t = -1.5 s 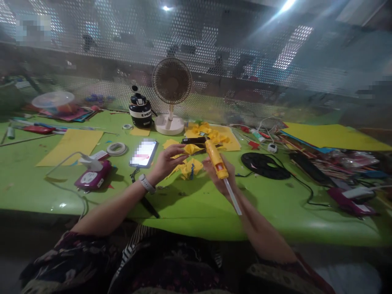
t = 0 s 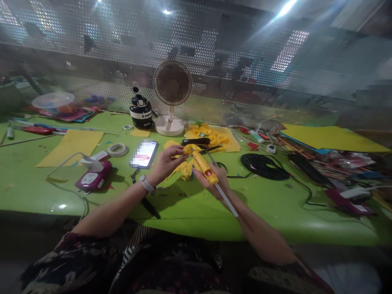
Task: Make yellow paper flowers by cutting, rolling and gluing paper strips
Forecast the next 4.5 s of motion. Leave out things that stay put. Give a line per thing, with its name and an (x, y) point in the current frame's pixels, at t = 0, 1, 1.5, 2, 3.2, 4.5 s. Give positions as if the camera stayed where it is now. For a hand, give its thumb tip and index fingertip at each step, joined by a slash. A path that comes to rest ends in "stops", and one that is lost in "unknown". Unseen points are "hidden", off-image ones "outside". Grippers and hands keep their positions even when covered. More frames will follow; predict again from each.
yellow hot glue gun: (204, 167) (204, 166) (204, 166) (202, 168) hidden (248, 165)
folded yellow paper petal: (190, 149) (188, 149) (188, 150) (188, 149) (180, 143) (184, 148)
left hand: (188, 157)/(186, 156) (188, 158)/(187, 157) (189, 158)/(187, 157) (189, 156)/(186, 155) (180, 147)/(178, 148) (183, 152)/(182, 153)

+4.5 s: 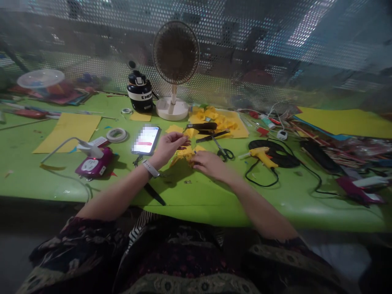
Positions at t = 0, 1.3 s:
folded yellow paper petal: (189, 133) (204, 143)
left hand: (189, 137)/(187, 139) (203, 154)/(204, 149)
right hand: (192, 166)/(190, 165) (207, 145)/(206, 145)

